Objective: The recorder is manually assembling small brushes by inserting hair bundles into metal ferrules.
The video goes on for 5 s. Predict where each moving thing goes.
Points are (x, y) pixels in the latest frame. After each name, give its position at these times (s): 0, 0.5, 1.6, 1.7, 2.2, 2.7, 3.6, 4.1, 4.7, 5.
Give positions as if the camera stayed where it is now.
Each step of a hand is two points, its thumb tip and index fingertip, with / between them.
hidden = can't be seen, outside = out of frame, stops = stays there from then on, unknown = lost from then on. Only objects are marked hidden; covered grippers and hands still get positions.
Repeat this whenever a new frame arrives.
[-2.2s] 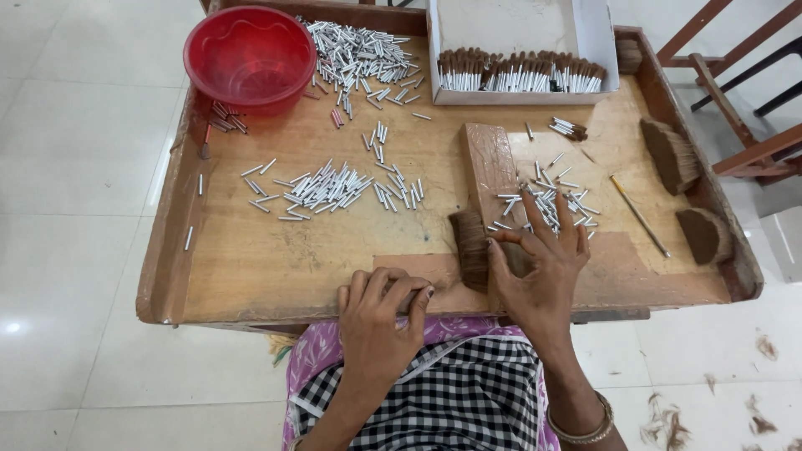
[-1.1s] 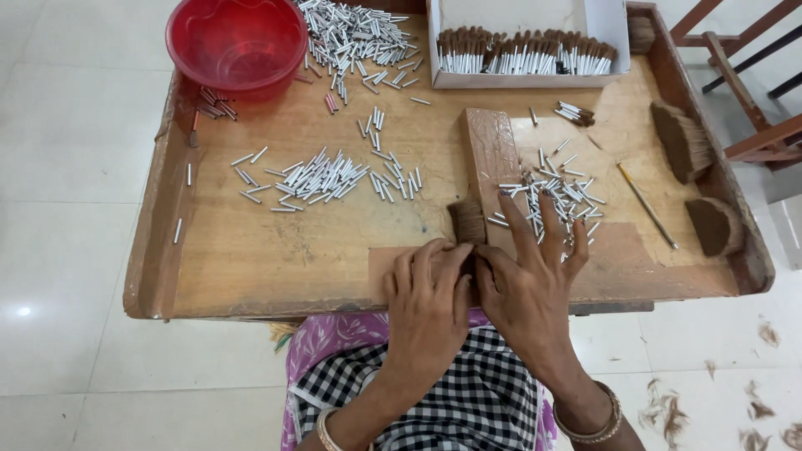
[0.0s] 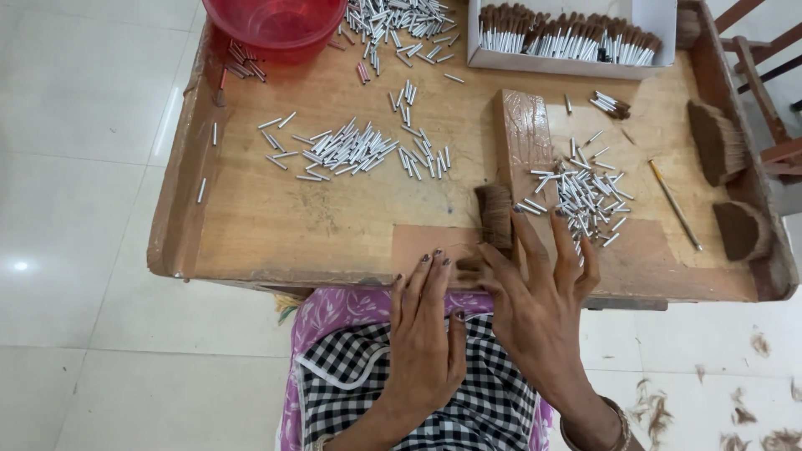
small brown hair tuft: (470, 266) (444, 260) (472, 290) (475, 296) (482, 303) (466, 286) (486, 296) (462, 293) (465, 294) hidden
silver metal ferrule: hidden hidden hidden hidden hidden hidden (472, 295) (457, 292) (460, 292) (456, 286)
left hand: (453, 317)/(445, 266) (437, 316)/(416, 262) (459, 289)/(452, 288) (465, 295)/(458, 293) (478, 310)/(473, 300) (308, 191)/(302, 175) (456, 286)/(455, 288) (450, 284)/(445, 283) (448, 292)/(447, 285) (440, 288)/(443, 282)
right hand: (502, 278)/(484, 248) (476, 283)/(484, 238) (486, 289)/(479, 268) (490, 303)/(480, 275) (508, 298)/(497, 296) (494, 286)/(476, 281) (511, 290)/(499, 289) (485, 298)/(476, 283) (483, 290)/(471, 285) (503, 328)/(487, 328)

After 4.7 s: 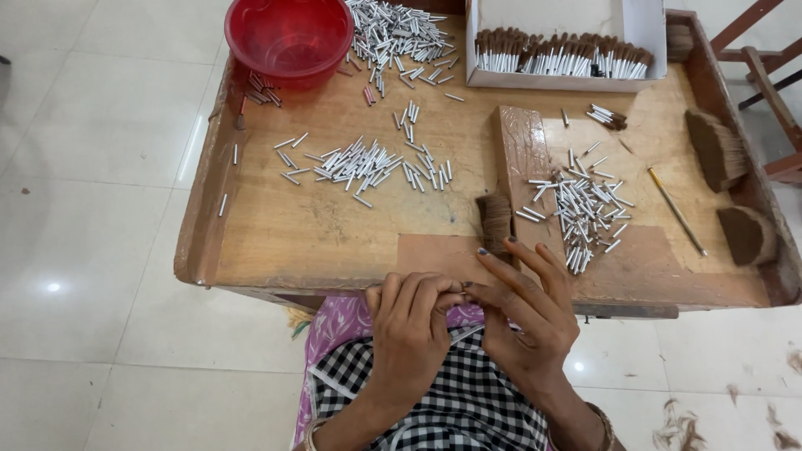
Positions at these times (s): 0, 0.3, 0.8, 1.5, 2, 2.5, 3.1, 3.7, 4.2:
silver metal ferrule: (462, 292) (459, 286) (465, 291) (507, 297) hidden hidden hidden hidden hidden
small brown hair tuft: hidden hidden hidden hidden hidden (531, 286) (520, 298) (488, 284) (480, 289)
silver metal ferrule: (362, 200) (362, 200) (362, 200) (362, 200) (362, 200) (362, 200) (362, 200) (362, 200) (473, 292)
left hand: (452, 292)/(451, 286) (444, 289)/(447, 283) (453, 293)/(453, 289) (483, 301)/(483, 285) (492, 283)/(487, 247) (502, 267)/(503, 247) (511, 296)/(510, 290) (412, 237)/(411, 229) (465, 287)/(462, 289)
right hand: (485, 290)/(472, 284) (504, 325)/(487, 324) (493, 329)/(493, 314) (530, 296)/(525, 298) (505, 270)/(510, 262) (538, 289)/(543, 281) (537, 296)/(529, 288) (509, 283)/(496, 278) (495, 290)/(492, 287)

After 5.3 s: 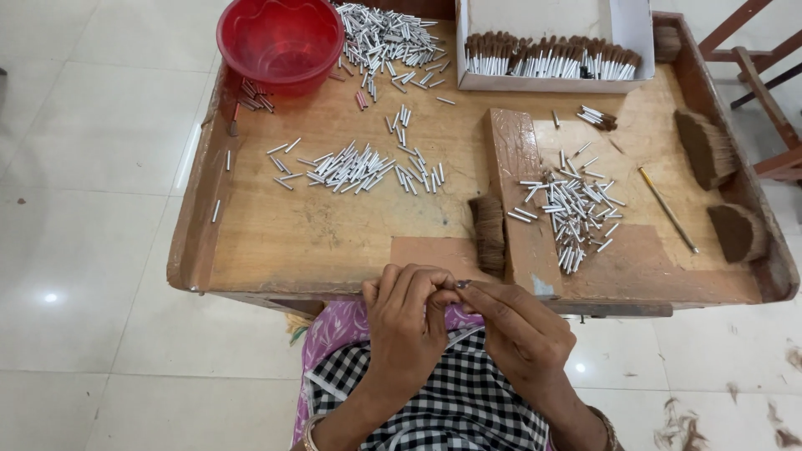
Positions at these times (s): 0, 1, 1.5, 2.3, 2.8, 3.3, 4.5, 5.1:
small brown hair tuft: (460, 293) (481, 303) (496, 310) hidden hidden hidden hidden hidden
silver metal ferrule: (455, 292) (473, 302) (486, 308) hidden hidden hidden hidden hidden
left hand: (449, 285)/(446, 288) (447, 301)/(459, 292) (462, 304)/(474, 302) (470, 218)/(471, 185) (490, 247)/(493, 201) (491, 243)/(489, 219) (460, 228)/(471, 190) (485, 275)/(486, 253)
right hand: (485, 300)/(471, 283) (491, 297)/(487, 294) (505, 308)/(503, 300) (533, 221)/(539, 189) (509, 240)/(497, 217) (544, 260)/(542, 241) (500, 277)/(505, 248) (499, 274)/(504, 261)

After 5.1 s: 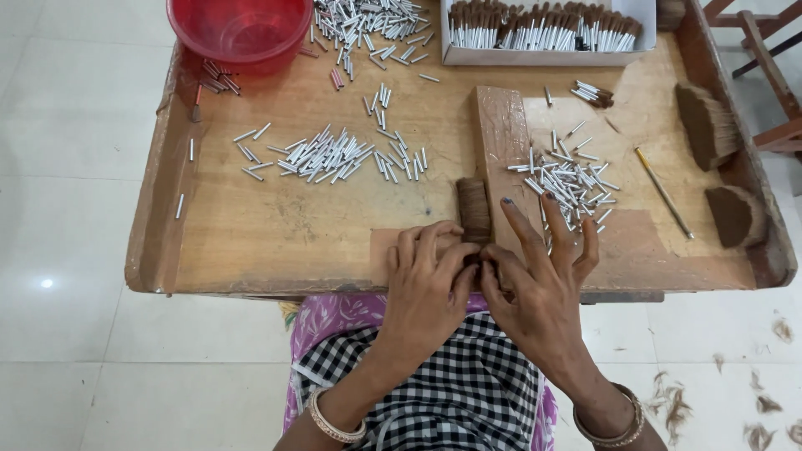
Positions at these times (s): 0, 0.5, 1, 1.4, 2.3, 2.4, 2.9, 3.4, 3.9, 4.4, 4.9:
small brown hair tuft: hidden (500, 283) (494, 296) (482, 280) (479, 297) (476, 299) (468, 296) hidden hidden hidden hidden
silver metal ferrule: hidden hidden hidden hidden (470, 299) (468, 301) (458, 293) (455, 291) (452, 296) (468, 309) hidden
left hand: (469, 272)/(470, 249) (496, 281)/(488, 264) (482, 293)/(485, 288) (421, 230)/(426, 220) (453, 294)/(460, 290) (457, 296)/(455, 297) (443, 280)/(436, 284) (438, 285)/(432, 288) (431, 293)/(436, 291) (448, 307)/(458, 307) (481, 317)/(459, 260)
right hand: (484, 270)/(489, 257) (503, 284)/(511, 276) (525, 286)/(512, 281) (507, 278)/(491, 273) (487, 295)/(489, 292) (490, 297)/(489, 294) (480, 296)/(473, 281) (471, 289)/(461, 273) (470, 296)/(473, 287) (492, 308)/(485, 304) (485, 282)/(494, 271)

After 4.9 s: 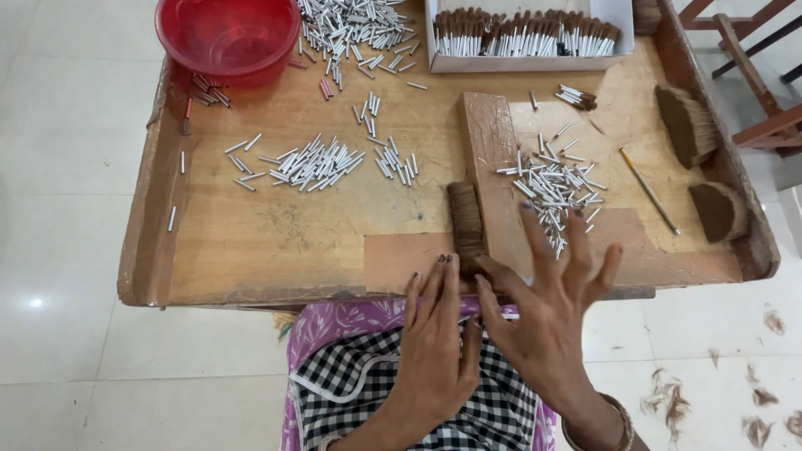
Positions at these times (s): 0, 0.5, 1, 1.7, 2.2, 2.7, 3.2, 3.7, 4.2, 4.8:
small brown hair tuft: hidden hidden (496, 292) (468, 286) (461, 288) (471, 306) (461, 303) (446, 304) (465, 313) hidden
silver metal ferrule: hidden hidden hidden hidden (353, 225) (463, 310) (453, 304) (441, 302) (457, 312) hidden
left hand: (473, 319)/(450, 262) (468, 272)/(463, 255) (477, 289)/(475, 282) (416, 254)/(412, 249) (337, 228)/(332, 222) (450, 306)/(447, 309) (441, 299)/(436, 295) (434, 302)/(432, 296) (434, 309)/(441, 304) (468, 319)/(444, 265)
right hand: (476, 283)/(485, 272) (480, 272)/(486, 260) (489, 307)/(501, 264) (494, 285)/(476, 279) (475, 288)/(468, 286) (481, 308)/(485, 300) (476, 305)/(469, 294) (472, 310)/(454, 293) (477, 312)/(471, 304) (511, 263)/(522, 246)

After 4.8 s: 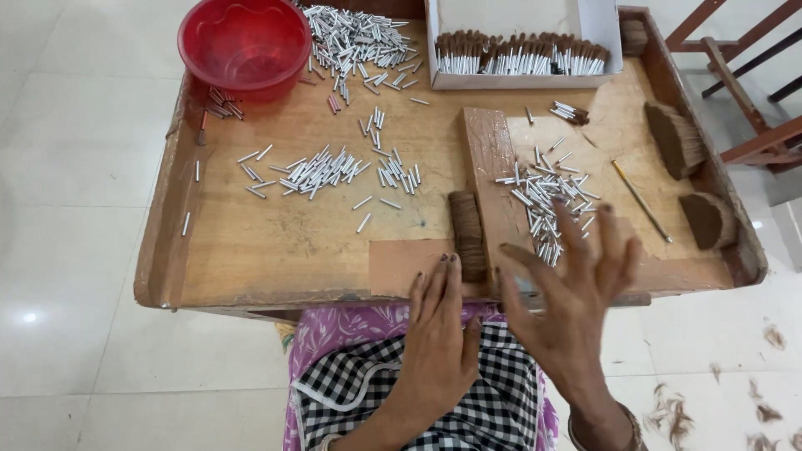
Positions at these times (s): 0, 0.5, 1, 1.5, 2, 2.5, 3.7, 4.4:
small brown hair tuft: hidden hidden (495, 280) (463, 293) (460, 281) (466, 294) (458, 303) (518, 267)
silver metal ferrule: (363, 223) (363, 223) (363, 223) (363, 223) (417, 252) (455, 295) (449, 302) (506, 258)
left hand: (472, 315)/(449, 263) (469, 269)/(465, 249) (481, 276)/(477, 273) (460, 299)/(455, 291) (406, 252)/(400, 250) (439, 287)/(440, 289) (430, 301)/(435, 297) (452, 293)/(447, 257)
right hand: (512, 261)/(523, 244) (480, 269)/(480, 259) (503, 280)/(511, 256) (490, 289)/(478, 283) (488, 285)/(472, 279) (490, 290)/(478, 286) (481, 294)/(467, 290) (525, 271)/(523, 258)

